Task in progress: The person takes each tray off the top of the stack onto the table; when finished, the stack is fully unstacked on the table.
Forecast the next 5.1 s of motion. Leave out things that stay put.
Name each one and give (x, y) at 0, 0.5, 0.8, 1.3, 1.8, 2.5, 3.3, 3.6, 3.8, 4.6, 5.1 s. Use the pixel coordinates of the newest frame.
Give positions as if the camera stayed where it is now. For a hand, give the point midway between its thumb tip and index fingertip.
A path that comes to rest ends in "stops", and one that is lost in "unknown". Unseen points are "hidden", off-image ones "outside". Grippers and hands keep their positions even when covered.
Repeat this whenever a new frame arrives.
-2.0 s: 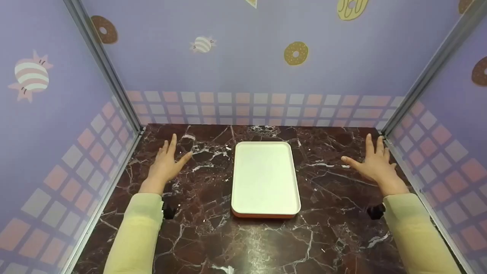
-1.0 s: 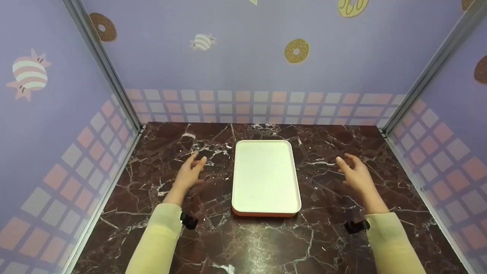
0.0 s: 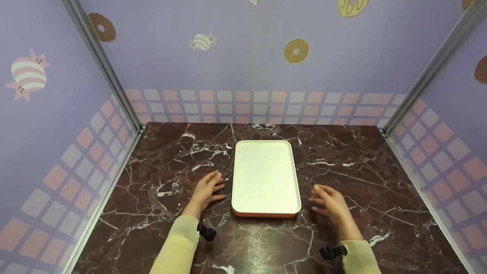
white tray: (266, 176) (266, 176) (266, 176) (265, 176) (271, 177) (275, 178) (283, 179) (286, 177) (289, 177) (312, 156) (322, 147)
left hand: (217, 170) (227, 176) (230, 180) stops
right hand: (312, 183) (301, 192) (297, 195) (294, 200) (305, 195) (299, 203) (310, 198) (314, 196) (318, 196) (332, 179) (338, 168)

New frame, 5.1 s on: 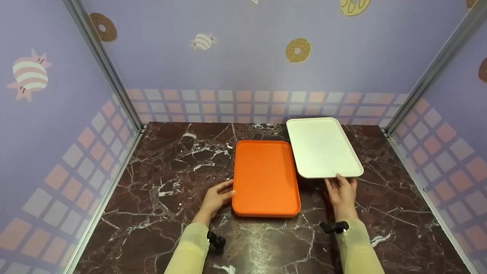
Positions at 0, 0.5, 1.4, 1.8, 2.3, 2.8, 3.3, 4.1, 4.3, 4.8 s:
right hand: (339, 168) (338, 167) (335, 168) (331, 169) (334, 173) (333, 176) (332, 177) (303, 188) (298, 190) (294, 195)

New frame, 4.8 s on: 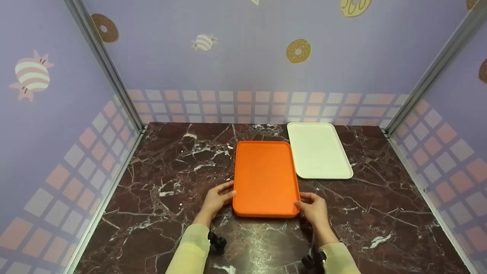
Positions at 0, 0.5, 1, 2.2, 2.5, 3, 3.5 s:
red-orange tray: (266, 177) (267, 177) (271, 177) (282, 179) (283, 179) (291, 181) (293, 181)
right hand: (294, 195) (298, 193) (303, 191) (303, 200) (304, 202) (314, 201) (317, 201)

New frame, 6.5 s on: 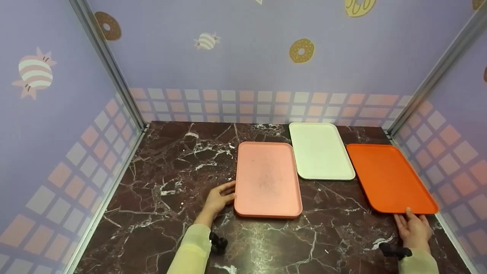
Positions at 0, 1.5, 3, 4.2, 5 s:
left hand: (234, 185) (234, 187) (234, 188) (226, 186) (223, 198)
right hand: (411, 204) (402, 206) (304, 185) (295, 192) (295, 192)

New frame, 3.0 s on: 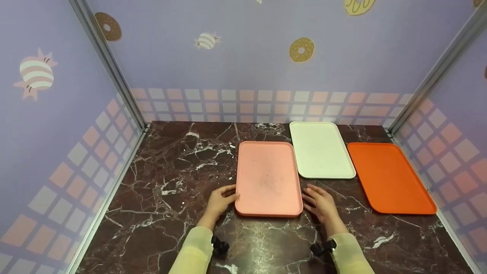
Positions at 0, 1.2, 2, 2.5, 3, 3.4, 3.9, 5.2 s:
pink tray: (268, 177) (261, 178) (257, 180) (253, 182) (250, 182) (247, 181) (236, 169) (208, 150)
left hand: (235, 187) (227, 185) (223, 197) (225, 198) (225, 199) (218, 198) (211, 193) (190, 168)
right hand: (305, 184) (296, 191) stops

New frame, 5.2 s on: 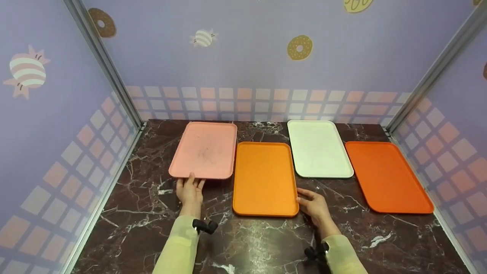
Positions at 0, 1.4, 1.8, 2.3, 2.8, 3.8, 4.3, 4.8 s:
left hand: (187, 168) (191, 167) (190, 169) (191, 171) (203, 174) (232, 193) stops

